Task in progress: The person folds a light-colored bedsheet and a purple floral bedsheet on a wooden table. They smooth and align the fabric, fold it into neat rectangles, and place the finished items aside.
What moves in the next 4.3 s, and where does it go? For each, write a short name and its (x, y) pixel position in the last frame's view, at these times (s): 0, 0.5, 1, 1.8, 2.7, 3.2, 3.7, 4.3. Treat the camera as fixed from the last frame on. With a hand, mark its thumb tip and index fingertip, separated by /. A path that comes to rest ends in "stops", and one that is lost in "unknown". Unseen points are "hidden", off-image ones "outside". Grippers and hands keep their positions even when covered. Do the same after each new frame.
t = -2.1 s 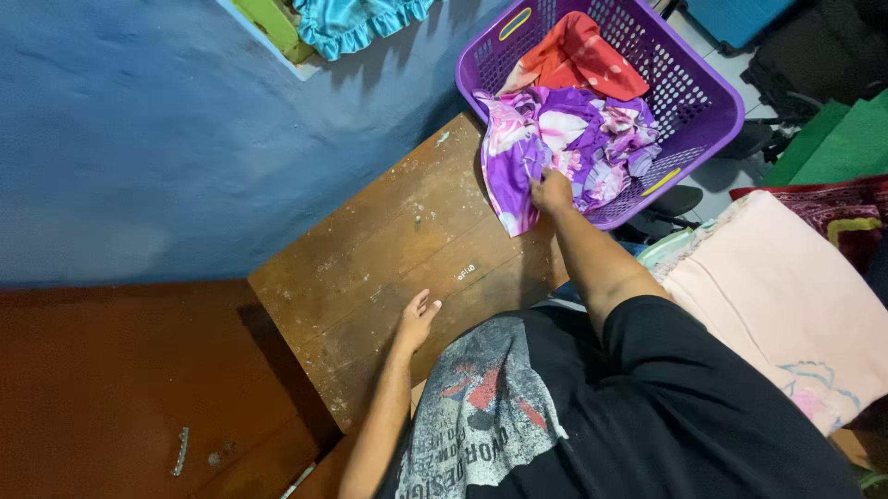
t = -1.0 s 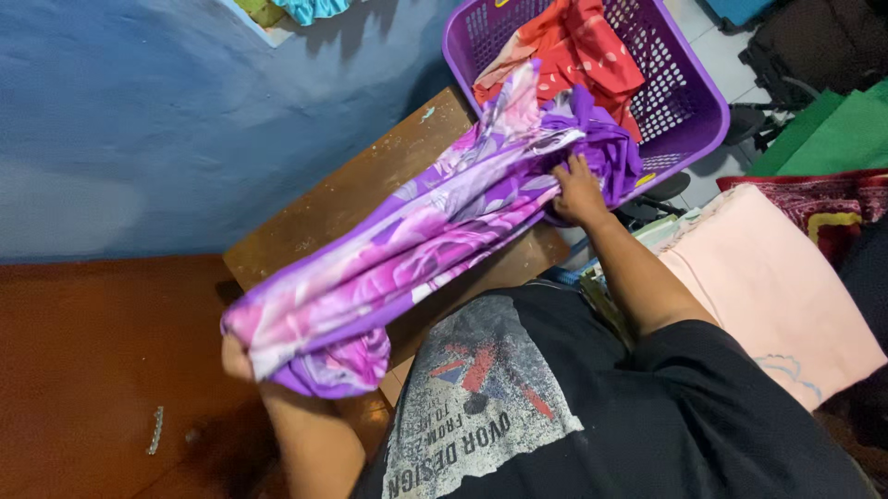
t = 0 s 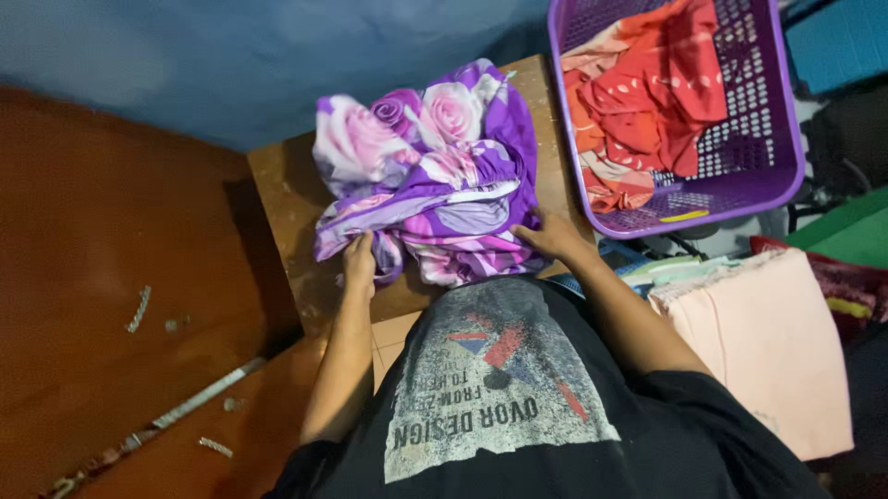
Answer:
purple floral bedsheet: (430, 177) (426, 175) (369, 113) (364, 61) (338, 98) (363, 115) (297, 86) (349, 83)
left hand: (369, 230)/(371, 228) (339, 176)/(338, 174) (286, 188)/(271, 178) (254, 76)/(236, 67) (187, 125)/(189, 122) (328, 206)/(321, 200) (199, 155)/(181, 148) (110, 173)/(102, 159)
right hand: (510, 231)/(531, 210) (484, 165)/(483, 150) (548, 105)/(543, 90) (496, 14)/(500, 13) (481, 68)/(487, 47) (446, 139)/(444, 150) outside outside

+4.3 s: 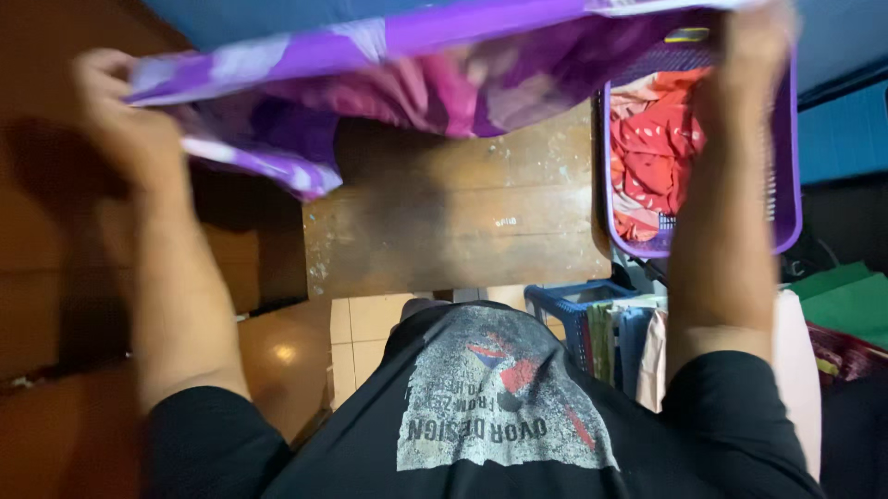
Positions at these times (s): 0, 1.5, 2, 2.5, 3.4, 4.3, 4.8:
purple floral bedsheet: (416, 69) (459, 195) (452, 191) (446, 189) (452, 194) (439, 197) (452, 174)
left hand: (143, 93)/(142, 76) (320, 351)/(328, 345) (451, 323)/(452, 261) (434, 278)/(422, 268) (421, 321)/(409, 313) (264, 268)/(253, 270) (446, 301)/(442, 278)
right hand: (692, 48)/(687, 48) (599, 320)/(598, 316) (485, 300)/(483, 285) (471, 268)/(475, 248) (533, 211)/(532, 204) (534, 260)/(530, 254) (454, 303)/(444, 290)

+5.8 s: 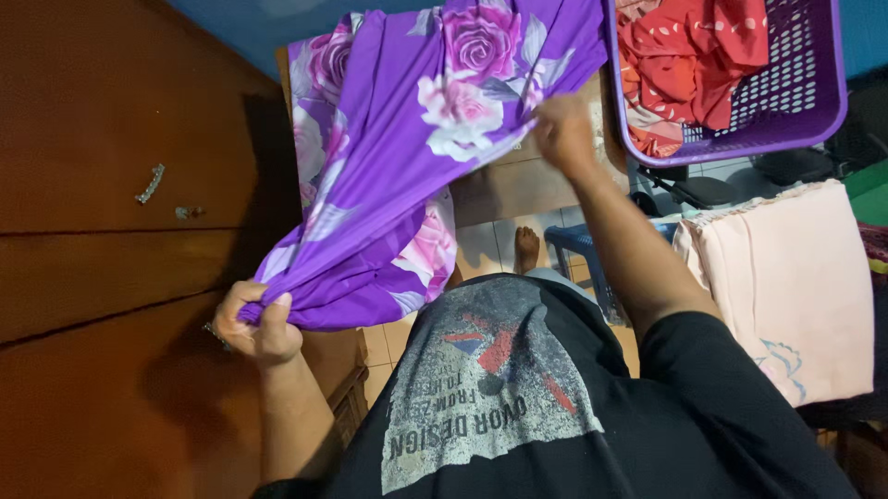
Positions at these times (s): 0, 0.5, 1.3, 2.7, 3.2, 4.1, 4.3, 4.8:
purple floral bedsheet: (409, 159) (355, 172) (339, 188) (375, 167) (398, 179) (427, 155) stops
left hand: (281, 298)/(277, 303) (218, 312)/(217, 317) (216, 387)/(214, 391) (353, 351)/(354, 345) (299, 325)/(298, 322) (492, 223)/(480, 223) (498, 225)/(485, 222) (497, 229)/(488, 219)

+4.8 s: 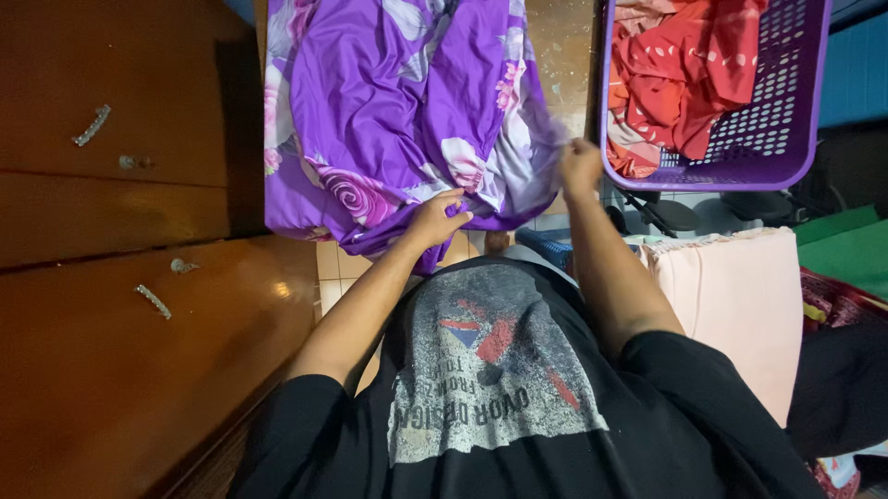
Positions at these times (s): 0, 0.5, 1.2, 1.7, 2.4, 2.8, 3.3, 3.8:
purple floral bedsheet: (405, 128) (400, 127) (443, 51) (461, 47) (423, 126) (425, 138) (428, 132) (424, 126)
left hand: (470, 216)/(462, 204) (467, 218)/(458, 212) (267, 178)/(240, 168) (328, 235)/(314, 213) (477, 246)/(456, 182) (481, 246)/(448, 176) (453, 184)/(450, 184) (398, 106)/(370, 94)
right hand: (563, 141)/(566, 143) (480, 190)/(487, 179) (796, 68)/(838, 58) (646, 153)/(644, 126) (527, 168)/(520, 179) (485, 209)/(493, 202) (512, 257)/(503, 239) (552, 286)/(546, 266)

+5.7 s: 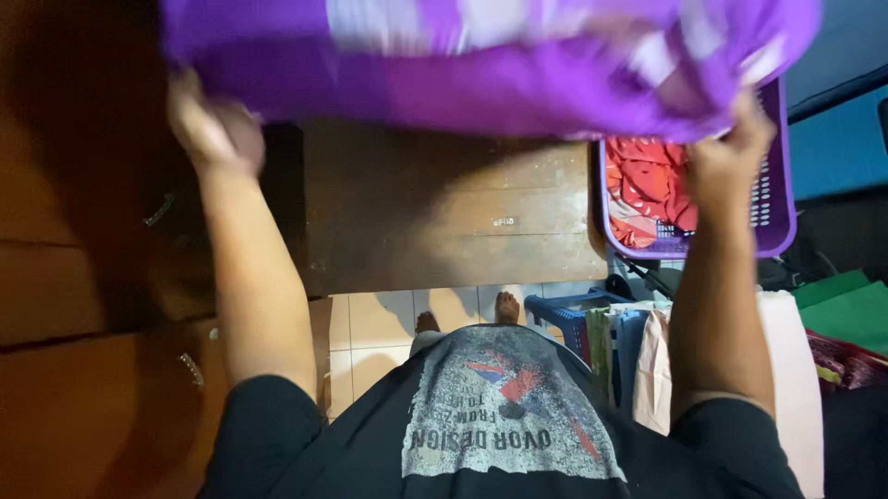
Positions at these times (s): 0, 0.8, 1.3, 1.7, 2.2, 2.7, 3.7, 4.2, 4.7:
purple floral bedsheet: (479, 58) (445, 120) (430, 19) (477, 0) (430, 74) (456, 4) (480, 24) (443, 142) (455, 178)
left hand: (198, 59)/(214, 50) (312, 165)/(329, 160) (215, 38)/(213, 37) outside (247, 8)/(230, 4) (262, 76)/(251, 73) unknown
right hand: (686, 121)/(694, 93) (555, 128)/(557, 116) outside unknown

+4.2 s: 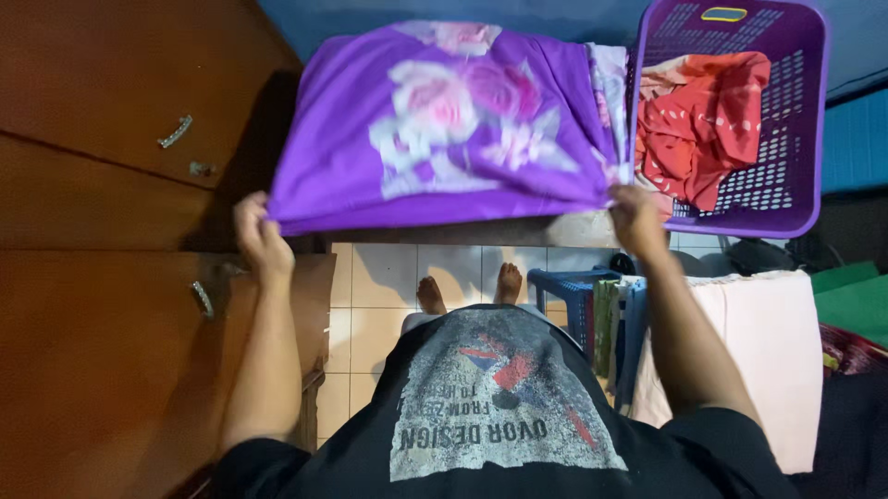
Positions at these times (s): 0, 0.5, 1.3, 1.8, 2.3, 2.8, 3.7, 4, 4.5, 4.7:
purple floral bedsheet: (451, 125) (462, 164) (479, 160) (474, 156) (466, 165) (448, 170) (452, 181) (454, 185) (430, 197) (427, 201)
left hand: (266, 215)/(272, 213) (323, 307)/(316, 305) (281, 212)/(293, 207) (475, 270)/(461, 223) (437, 268)/(431, 245) (396, 282)/(398, 271) (363, 323)/(368, 312) (350, 352)/(357, 348) (310, 404)/(311, 402) (247, 425)/(248, 420)
right hand: (614, 202)/(610, 189) (578, 284)/(580, 270) (648, 213)/(647, 211) (473, 264)/(468, 233) (512, 246)/(516, 230) (539, 185)/(548, 165) (561, 232)/(561, 220) (555, 231)/(560, 213) (581, 92)/(616, 79) (574, 125)/(595, 119)

